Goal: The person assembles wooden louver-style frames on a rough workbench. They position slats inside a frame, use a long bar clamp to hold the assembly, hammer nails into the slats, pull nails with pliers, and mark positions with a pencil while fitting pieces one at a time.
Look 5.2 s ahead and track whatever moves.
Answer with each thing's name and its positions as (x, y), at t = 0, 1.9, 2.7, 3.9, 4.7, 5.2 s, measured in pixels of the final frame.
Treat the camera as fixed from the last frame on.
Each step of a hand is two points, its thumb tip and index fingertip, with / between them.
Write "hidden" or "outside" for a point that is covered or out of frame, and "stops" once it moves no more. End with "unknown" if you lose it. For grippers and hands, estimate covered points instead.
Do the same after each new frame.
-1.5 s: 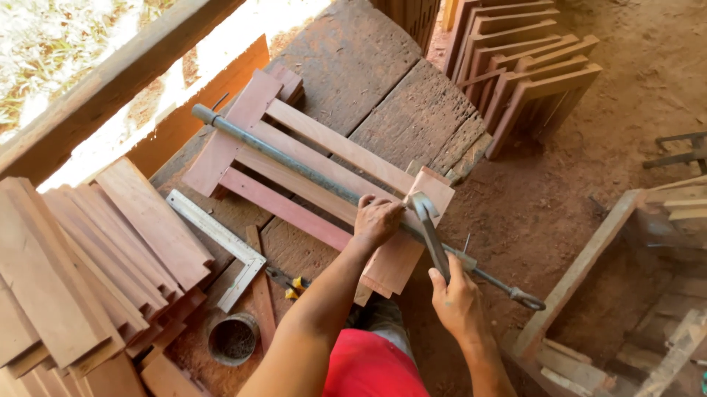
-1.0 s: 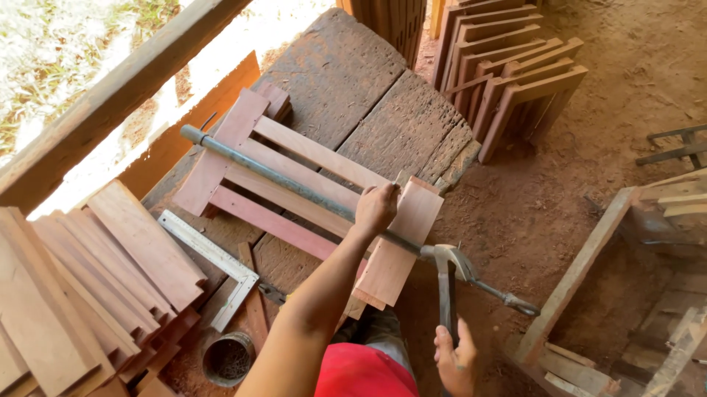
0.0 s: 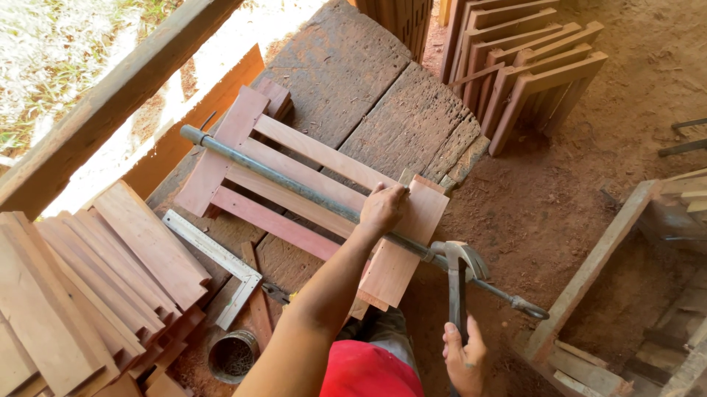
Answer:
claw hammer with dark handle: (456, 289) hidden (284, 372) (244, 369) stops
left hand: (405, 197)/(405, 194) (246, 378)/(238, 371) outside outside/(400, 384) unknown

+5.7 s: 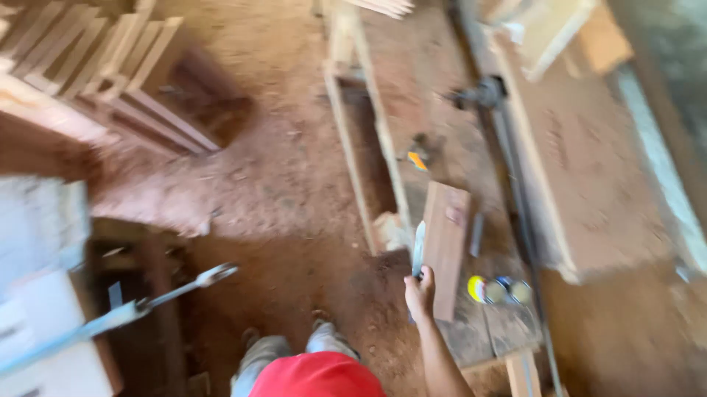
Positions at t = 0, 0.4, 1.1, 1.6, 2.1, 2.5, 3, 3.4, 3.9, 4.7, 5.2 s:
thin hacksaw blade: (418, 259) (288, 250) (36, 282) outside outside outside outside outside outside outside outside
right hand: (416, 277)/(420, 267) (308, 263)/(301, 249) (40, 292)/(28, 280) outside outside outside outside outside outside outside outside

